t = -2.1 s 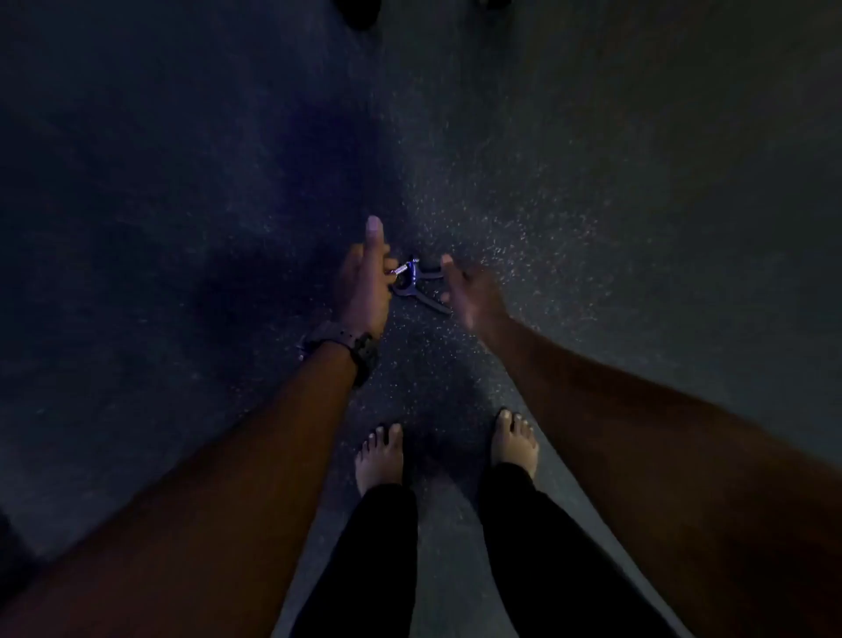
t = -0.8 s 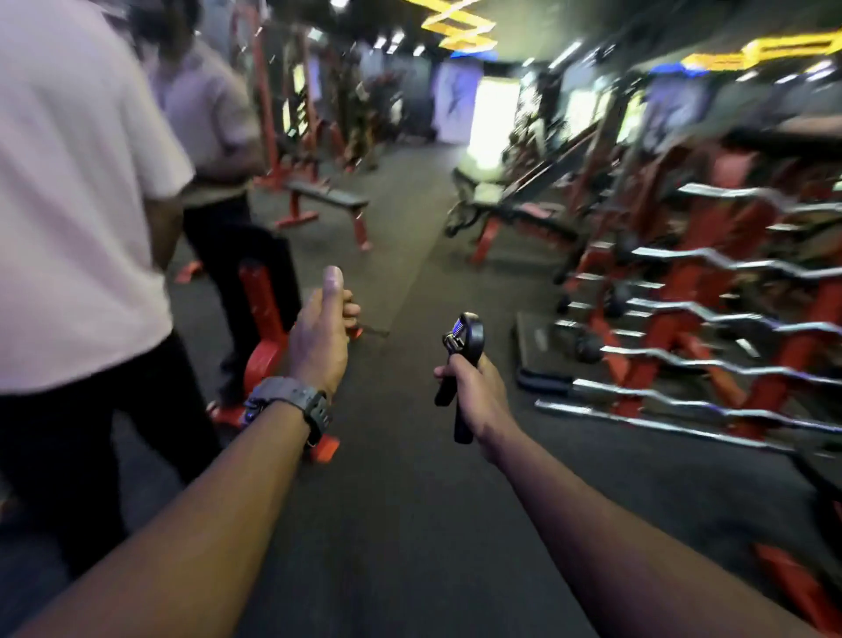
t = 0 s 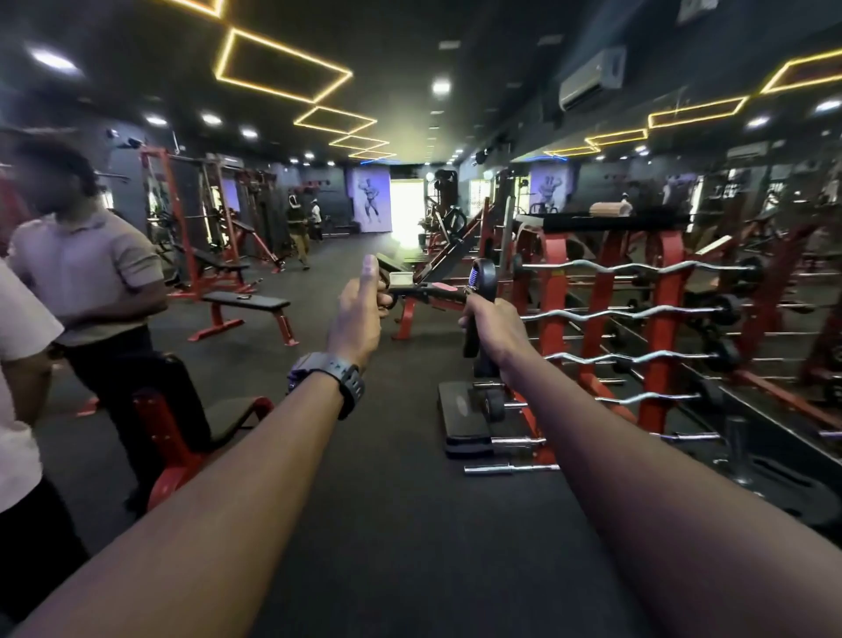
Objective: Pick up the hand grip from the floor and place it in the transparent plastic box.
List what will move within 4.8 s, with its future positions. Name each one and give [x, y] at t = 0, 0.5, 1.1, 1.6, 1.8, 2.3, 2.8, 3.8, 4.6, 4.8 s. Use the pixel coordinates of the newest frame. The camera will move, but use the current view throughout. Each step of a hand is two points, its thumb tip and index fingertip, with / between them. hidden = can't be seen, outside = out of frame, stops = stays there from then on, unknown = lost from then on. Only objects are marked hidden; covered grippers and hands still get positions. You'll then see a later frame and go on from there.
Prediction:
black hand grip: [479, 303] [448, 283] [431, 234] [418, 228] [406, 228] [399, 227] [394, 226] [394, 230] [395, 246] [395, 252]
left hand: [373, 254]/[393, 289] [372, 229]/[386, 252] [392, 206]/[402, 220] [376, 211]/[383, 221] [369, 213]/[375, 221] [371, 214]/[376, 221] [372, 216]/[376, 221] [378, 220]/[381, 225] [383, 232]/[386, 238] [384, 238]/[387, 243]
right hand: [464, 301]/[458, 317] [436, 279]/[434, 289] [424, 231]/[424, 240] [411, 228]/[410, 233] [401, 227]/[400, 234] [397, 227]/[396, 231] [390, 225]/[391, 230] [391, 231]/[392, 233] [393, 248]/[394, 250] [392, 254]/[394, 257]

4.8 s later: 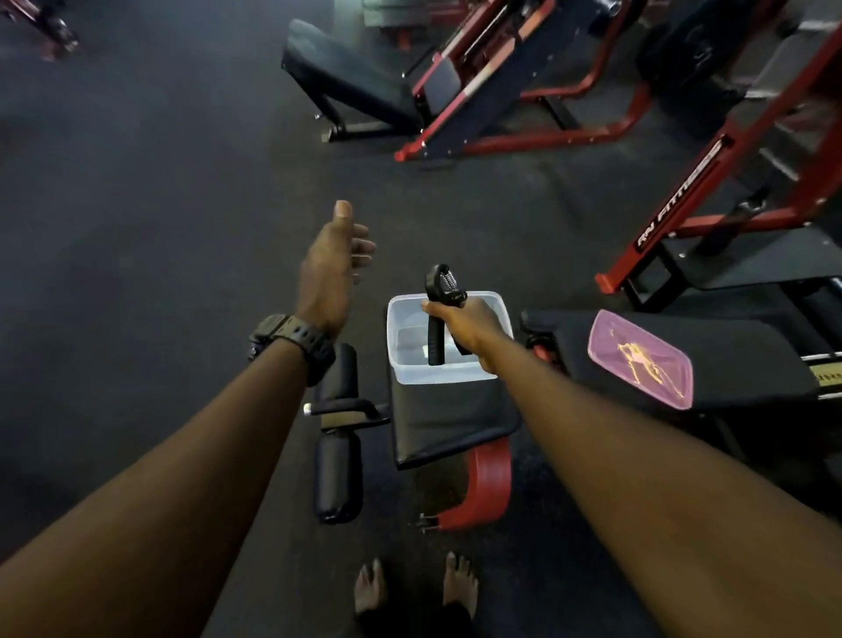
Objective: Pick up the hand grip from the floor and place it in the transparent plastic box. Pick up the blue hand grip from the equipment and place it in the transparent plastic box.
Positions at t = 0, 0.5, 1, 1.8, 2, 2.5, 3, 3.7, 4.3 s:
black hand grip: [445, 309] [409, 332] [413, 339] stops
left hand: [339, 207]/[373, 235] [351, 258]/[374, 277] [368, 232]/[389, 252] outside unknown
right hand: [422, 305]/[435, 319] [391, 328]/[423, 332] [417, 298]/[434, 315] unknown

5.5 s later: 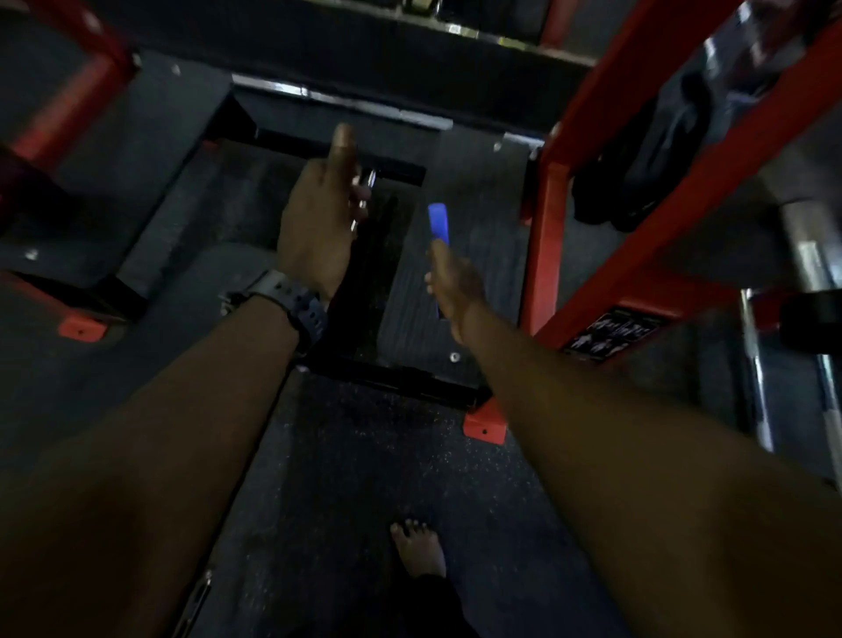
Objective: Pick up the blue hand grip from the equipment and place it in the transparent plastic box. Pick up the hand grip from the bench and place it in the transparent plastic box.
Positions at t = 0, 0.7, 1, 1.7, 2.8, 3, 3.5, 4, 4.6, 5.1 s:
blue hand grip: [439, 250] hidden hidden hidden outside hidden hidden hidden hidden hidden

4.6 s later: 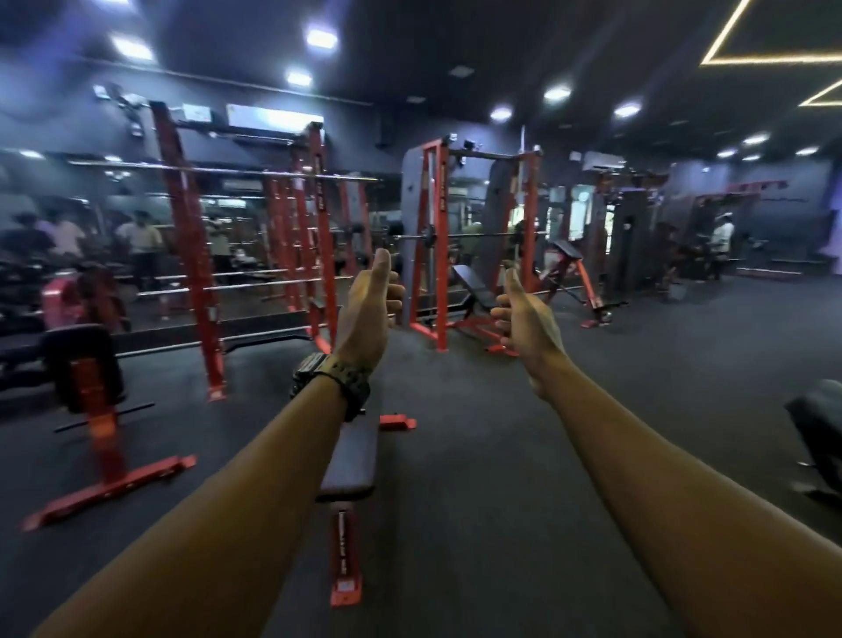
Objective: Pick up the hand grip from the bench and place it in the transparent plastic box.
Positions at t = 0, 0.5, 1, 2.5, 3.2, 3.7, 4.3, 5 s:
black hand grip with grey handles: hidden [352, 410] [352, 410] [352, 410] [352, 410] [349, 410] [361, 355] [379, 265]
left hand: [384, 252]/[405, 284] [109, 335]/[169, 357] [104, 377]/[143, 393] [270, 308]/[279, 321] [324, 346]/[328, 357] [334, 366]/[338, 377] [342, 323]/[347, 334] [347, 237]/[362, 248]
right hand: [508, 267]/[487, 306] [308, 340]/[306, 375] [284, 380]/[287, 415] [318, 332]/[316, 346] [344, 366]/[342, 377] [341, 406]/[357, 407] [357, 347]/[356, 352] [369, 254]/[373, 262]

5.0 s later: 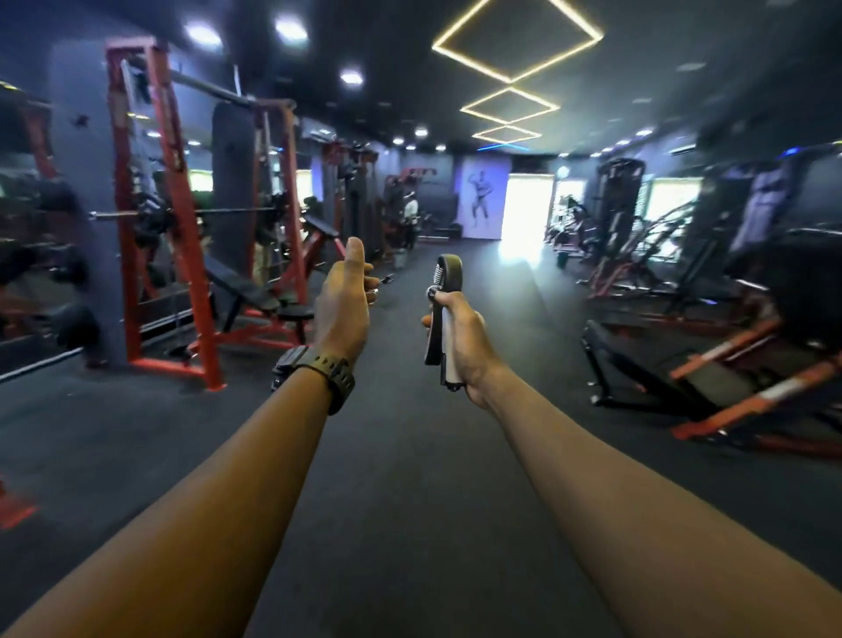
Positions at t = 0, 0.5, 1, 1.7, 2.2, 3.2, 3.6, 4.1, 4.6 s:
black hand grip with grey handles: [445, 318] outside hidden hidden hidden outside outside outside outside
left hand: [349, 238]/[379, 271] [833, 265]/[825, 326] unknown
right hand: [435, 293]/[419, 311] outside unknown

